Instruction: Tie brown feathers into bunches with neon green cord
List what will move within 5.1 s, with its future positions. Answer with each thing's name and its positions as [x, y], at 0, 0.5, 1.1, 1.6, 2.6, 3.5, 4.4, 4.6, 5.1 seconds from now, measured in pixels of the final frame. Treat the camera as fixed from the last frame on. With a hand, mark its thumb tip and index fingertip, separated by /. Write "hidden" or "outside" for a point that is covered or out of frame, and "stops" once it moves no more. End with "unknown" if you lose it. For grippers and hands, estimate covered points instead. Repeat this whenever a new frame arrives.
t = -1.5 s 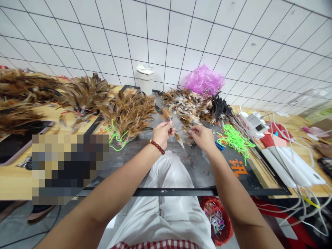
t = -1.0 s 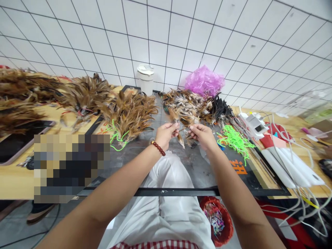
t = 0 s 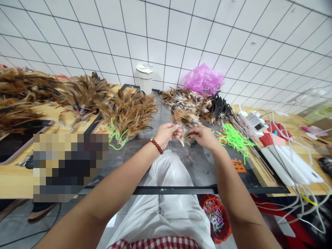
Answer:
small brown feather bunch: [179, 119] [177, 117] [187, 125] [179, 119] [181, 122] [167, 113] [182, 121] [178, 119] [179, 119]
left hand: [180, 126]/[180, 128] [179, 124]/[179, 126] [185, 130]/[184, 133] [181, 124]/[179, 127] [181, 129]/[182, 131] [174, 120]/[175, 121] [180, 129]/[178, 132] [178, 125]/[177, 128] [182, 126]/[181, 129]
right hand: [192, 136]/[188, 135] [193, 125]/[192, 125] [197, 120]/[199, 120] [186, 126]/[185, 128] [189, 124]/[189, 124] [189, 129]/[186, 125] [186, 130]/[185, 131] [188, 131]/[186, 128] [185, 126]/[185, 128]

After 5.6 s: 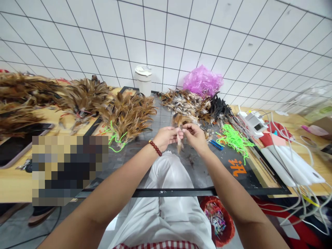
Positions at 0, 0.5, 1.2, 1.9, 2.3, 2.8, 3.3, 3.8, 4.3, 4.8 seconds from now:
small brown feather bunch: [179, 122] [178, 122] [177, 123] [162, 115] [162, 115] [159, 114] [164, 112] [167, 113] [169, 115] [174, 119]
white and tan feather: [180, 144] [180, 144] [180, 144] [180, 140] [180, 129] [177, 150] stops
left hand: [182, 129]/[179, 131] [181, 129]/[179, 131] [182, 131]/[181, 133] [170, 121]/[170, 123] [170, 121]/[171, 123] [168, 120]/[168, 122] [170, 120]/[171, 123] [173, 122]/[173, 124] [174, 124]/[175, 128] [179, 128]/[180, 130]
right hand: [183, 131]/[182, 129] [182, 132]/[181, 132] [178, 136]/[183, 120] [182, 145]/[185, 147] [185, 137]/[186, 132] [183, 134]/[180, 128] [184, 131]/[181, 130] [183, 133]/[181, 134] [184, 134]/[183, 132] [186, 127]/[187, 131]

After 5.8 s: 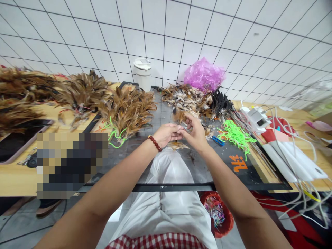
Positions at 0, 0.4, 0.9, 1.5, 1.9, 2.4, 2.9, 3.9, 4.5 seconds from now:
small brown feather bunch: [179, 118] [171, 112] [173, 113] [184, 119] [175, 113] [170, 111] [178, 116] [174, 109] [184, 120]
left hand: [181, 126]/[182, 128] [175, 121]/[176, 123] [178, 122]/[177, 124] [184, 130]/[182, 133] [178, 122]/[177, 125] [176, 120]/[175, 123] [181, 126]/[183, 127] [174, 119]/[175, 120] [180, 130]/[180, 131]
right hand: [180, 130]/[185, 115] [184, 131]/[183, 129] [187, 126]/[182, 127] [187, 127]/[183, 127] [193, 128]/[192, 128] [194, 143]/[195, 145] [184, 125]/[184, 126] [188, 128]/[187, 122] [185, 126]/[185, 121]

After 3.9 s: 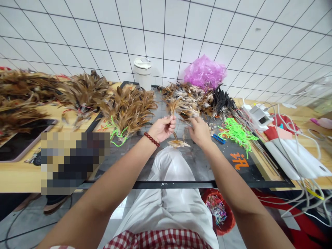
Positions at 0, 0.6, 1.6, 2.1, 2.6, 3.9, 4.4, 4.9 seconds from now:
small brown feather bunch: [173, 108] [184, 118] [175, 112] [183, 117] [172, 110] [185, 119] [182, 116] [177, 114]
left hand: [174, 118]/[175, 119] [180, 128]/[180, 130] [180, 121]/[179, 124] [184, 127]/[182, 130] [178, 119]/[176, 122] [184, 129]/[184, 130] [183, 124]/[184, 126] [181, 121]/[182, 123]
right hand: [188, 126]/[187, 121] [185, 125]/[185, 120] [186, 122]/[188, 124] [184, 123]/[186, 127] [187, 140]/[189, 141] [184, 126]/[185, 131] [181, 127]/[183, 119] [182, 126]/[185, 112]

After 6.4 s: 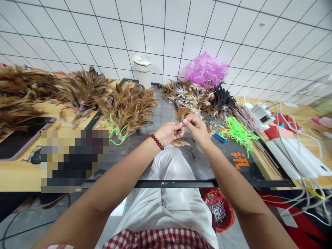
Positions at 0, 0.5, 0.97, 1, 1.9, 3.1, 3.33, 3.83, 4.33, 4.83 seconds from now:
small brown feather bunch: [181, 114] [186, 116] [189, 117] [189, 117] [178, 113] [181, 114] [180, 114] [186, 116] [192, 134] [190, 139]
left hand: [183, 124]/[184, 126] [188, 130]/[188, 132] [190, 130]/[190, 133] [190, 130]/[190, 133] [182, 120]/[183, 123] [184, 122]/[185, 123] [183, 121]/[184, 123] [181, 129]/[180, 132] [188, 122]/[186, 123] [186, 119]/[187, 122]
right hand: [185, 119]/[185, 122] [186, 123]/[188, 129] [185, 124]/[185, 127] [185, 124]/[186, 127] [181, 126]/[184, 116] [181, 127]/[187, 110] [181, 127]/[187, 110] [182, 131]/[172, 122] [187, 120]/[186, 127] [181, 124]/[183, 132]

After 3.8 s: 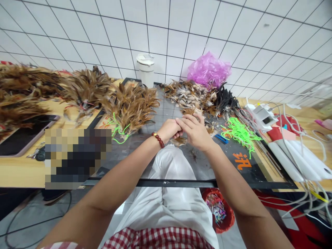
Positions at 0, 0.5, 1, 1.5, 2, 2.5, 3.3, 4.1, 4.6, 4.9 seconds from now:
small brown feather bunch: [189, 116] [194, 134] [192, 139] [176, 132] [175, 129] [176, 128] [181, 131] [182, 129] stops
blue thread snips: [222, 138] [222, 138] [222, 138] [222, 138] [227, 138] [212, 126] [197, 130] stops
left hand: [183, 129]/[182, 131] [190, 122]/[189, 122] [188, 119]/[190, 122] [181, 114]/[180, 118] [179, 116]/[179, 119] [182, 117]/[182, 121] [188, 128]/[189, 133] stops
right hand: [185, 131]/[174, 122] [190, 120]/[189, 126] [184, 124]/[185, 132] [221, 133]/[220, 136] [228, 141]/[230, 141] [205, 126]/[205, 119] [192, 131]/[187, 126] [196, 130]/[191, 126] [194, 132]/[190, 128] [193, 132]/[190, 127]

